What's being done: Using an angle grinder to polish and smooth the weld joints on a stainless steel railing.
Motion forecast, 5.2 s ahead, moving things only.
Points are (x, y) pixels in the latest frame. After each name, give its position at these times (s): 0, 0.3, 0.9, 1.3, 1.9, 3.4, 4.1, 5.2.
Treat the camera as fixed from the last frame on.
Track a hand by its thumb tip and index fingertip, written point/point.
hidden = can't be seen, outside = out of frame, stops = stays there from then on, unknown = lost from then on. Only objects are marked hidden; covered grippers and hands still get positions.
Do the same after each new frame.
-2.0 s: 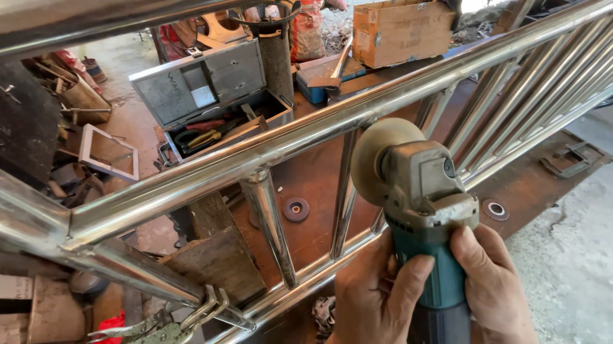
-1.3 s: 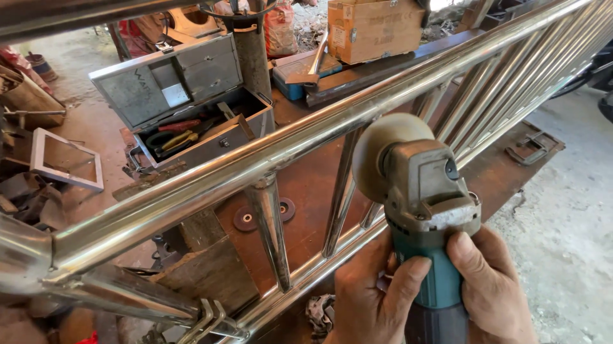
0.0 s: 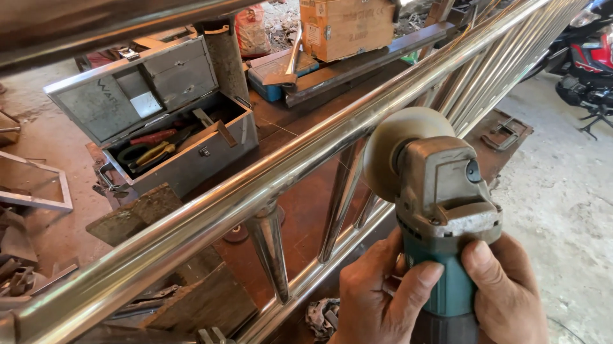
teal angle grinder: (441, 220) (446, 216) (440, 210) (452, 201) (466, 218) (423, 202) (438, 187) (422, 194)
left hand: (432, 268)/(421, 226) (449, 261)/(433, 218) (497, 259)/(458, 214) (524, 238)/(479, 202) (510, 245)/(494, 235) (490, 205)/(450, 193) (494, 202)/(458, 185) (487, 211)/(446, 190)
right hand: (483, 252)/(472, 227) (482, 248)/(462, 220) (474, 228)/(442, 210) (473, 209)/(444, 199) (498, 230)/(432, 206) (438, 210)/(391, 203) (459, 187)/(413, 194) (442, 200)/(394, 192)

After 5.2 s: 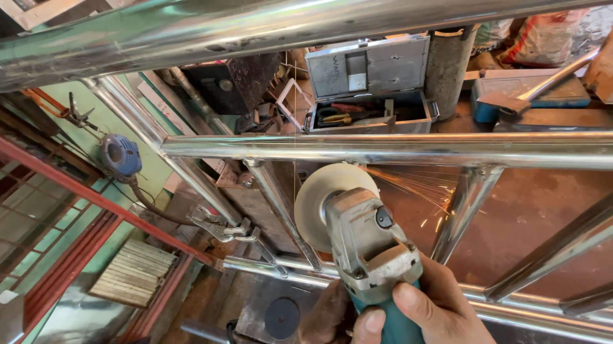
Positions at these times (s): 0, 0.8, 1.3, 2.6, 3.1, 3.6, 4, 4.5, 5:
teal angle grinder: (375, 263) (373, 273) (389, 288) (398, 282) (398, 286) (374, 283) (393, 292) (365, 297) (414, 325)
left hand: (376, 317)/(368, 268) (350, 328)/(343, 276) (337, 333)/(354, 289) (336, 334)/(370, 288) outside/(382, 291) (347, 329)/(363, 286) (340, 334)/(365, 295) (308, 328)/(339, 303) outside/(382, 326)
right hand: (404, 294)/(395, 255) (414, 313)/(418, 274) outside/(441, 304) outside/(447, 311) outside/(440, 303) (383, 322)/(386, 263) outside/(442, 306) outside/(395, 337) outside

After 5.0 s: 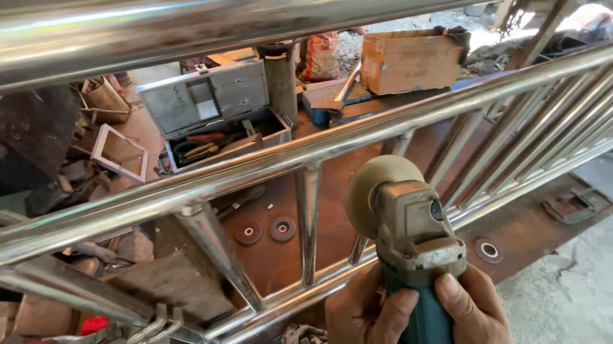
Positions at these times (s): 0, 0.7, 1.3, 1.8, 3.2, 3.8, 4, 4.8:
teal angle grinder: (418, 250) (454, 223) (450, 219) (474, 226) (507, 207) (510, 205) (509, 207) (530, 211)
left hand: (406, 297)/(407, 261) (469, 244)/(456, 225) (468, 244)/(454, 224) (490, 242)/(477, 227) (519, 215)/(509, 201) (502, 214)/(499, 206) (499, 213)/(502, 206) (539, 212)/(525, 205)
right hand: (434, 292)/(444, 268) (478, 248)/(466, 232) (477, 245)/(462, 232) (492, 249)/(470, 233) (522, 235)/(508, 222) (528, 235)/(522, 224) (517, 234)/(501, 215) (540, 229)/(512, 216)

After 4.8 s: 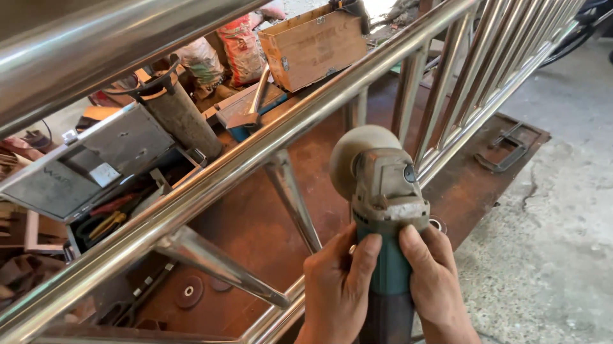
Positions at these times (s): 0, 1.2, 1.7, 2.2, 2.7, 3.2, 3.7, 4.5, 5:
teal angle grinder: (389, 225) (411, 171) (411, 169) (394, 174) (382, 178) stops
cigarette: hidden hidden hidden (329, 173) (318, 173) (314, 174) stops
left hand: (374, 242)/(373, 227) (405, 181)/(401, 166) (400, 177)/(400, 165) (377, 182)/(376, 169) (362, 183)/(370, 175) (359, 185)/(365, 182) stops
right hand: (411, 234)/(389, 222) (417, 187)/(408, 171) (417, 185)/(408, 169) (394, 193)/(397, 176) (383, 194)/(385, 178) stops

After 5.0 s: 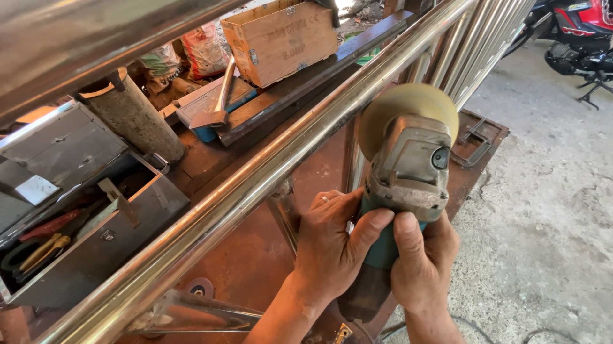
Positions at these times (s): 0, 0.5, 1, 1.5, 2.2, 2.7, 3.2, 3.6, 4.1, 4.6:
teal angle grinder: (402, 200) (395, 210) (391, 209) (395, 215) (486, 141) (479, 137) (471, 140) (468, 143) (464, 143) (451, 140)
cigarette: (325, 199) (321, 204) (318, 204) (368, 175) (437, 133) (419, 128) (403, 131) (401, 131) (397, 130) (384, 127)
left hand: (389, 216)/(386, 201) (379, 225)/(376, 217) (376, 223)/(373, 220) (390, 220)/(376, 214) (511, 138)/(492, 127) (498, 131)/(473, 124) (486, 137)/(460, 129) (478, 139)/(456, 133) (469, 143)/(456, 132) (449, 137)/(440, 135)
right hand: (406, 217)/(399, 196) (397, 231)/(392, 207) (395, 229)/(390, 206) (407, 219)/(390, 199) (478, 152)/(460, 136) (480, 143)/(456, 134) (478, 149)/(453, 137) (474, 153)/(452, 141) (467, 158)/(450, 143) (454, 160)/(441, 147)

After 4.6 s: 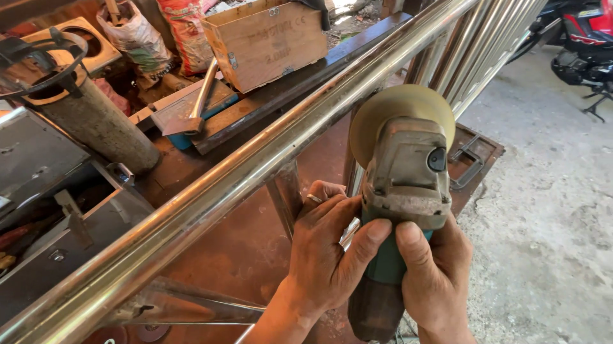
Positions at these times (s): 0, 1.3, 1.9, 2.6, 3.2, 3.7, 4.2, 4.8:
teal angle grinder: (402, 210) (404, 207) (418, 204) (419, 200) (414, 209) (421, 209) (405, 199) (399, 199)
cigarette: (314, 198) (310, 200) (321, 197) (325, 197) (326, 216) (330, 209) (325, 192) (322, 189)
left hand: (384, 225)/(385, 209) (398, 222)/(382, 212) (416, 218)/(396, 206) (425, 213)/(403, 210) (428, 225)/(402, 228) (430, 224)/(407, 215) (415, 215)/(392, 207) (415, 217)/(385, 208)
right hand: (409, 228)/(400, 205) (412, 226)/(394, 201) (428, 219)/(408, 194) (437, 209)/(407, 187) (439, 217)/(412, 204) (435, 222)/(410, 198) (420, 212)/(397, 195) (422, 219)/(401, 203)

